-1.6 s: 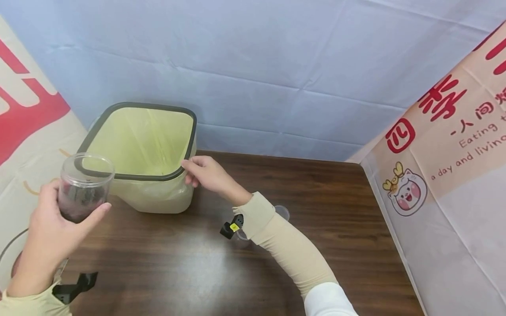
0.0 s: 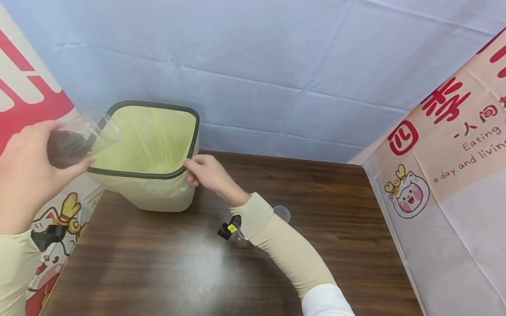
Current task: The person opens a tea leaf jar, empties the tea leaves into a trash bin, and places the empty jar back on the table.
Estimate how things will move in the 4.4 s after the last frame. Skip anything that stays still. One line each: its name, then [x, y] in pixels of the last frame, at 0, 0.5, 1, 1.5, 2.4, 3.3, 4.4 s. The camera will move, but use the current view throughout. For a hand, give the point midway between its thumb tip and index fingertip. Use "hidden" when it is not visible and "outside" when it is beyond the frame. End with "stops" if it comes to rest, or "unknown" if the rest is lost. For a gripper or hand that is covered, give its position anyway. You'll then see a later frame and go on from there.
clear plastic tea leaf jar: [82, 140] [96, 134] [99, 138] [102, 140] [103, 143] [100, 144] [98, 143]
left hand: [81, 142] [90, 135] [92, 140] [96, 142] [94, 138] [87, 134] [87, 133]

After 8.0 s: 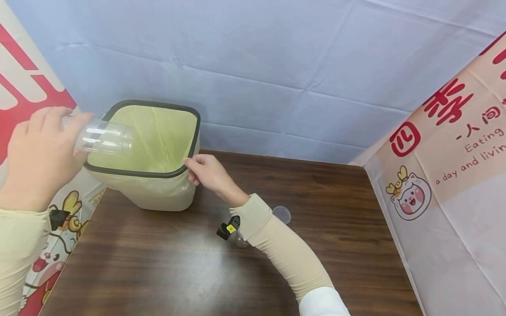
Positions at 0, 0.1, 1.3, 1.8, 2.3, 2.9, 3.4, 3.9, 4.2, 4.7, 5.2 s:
clear plastic tea leaf jar: [104, 138] [103, 138] [106, 138] [107, 139] [107, 140] [109, 140] [110, 142] [112, 142] [115, 142] [129, 142] [136, 144]
left hand: [92, 130] [92, 132] [94, 133] [96, 135] [98, 136] [103, 139] [113, 145] [118, 145] [123, 147] [138, 150] [150, 153]

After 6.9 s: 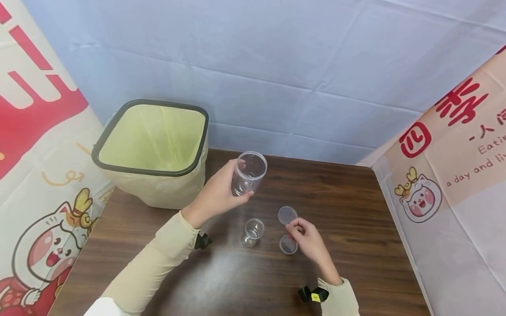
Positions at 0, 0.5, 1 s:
clear plastic tea leaf jar: [249, 174] [251, 182] [252, 191]
left hand: [254, 178] [257, 187] [258, 193]

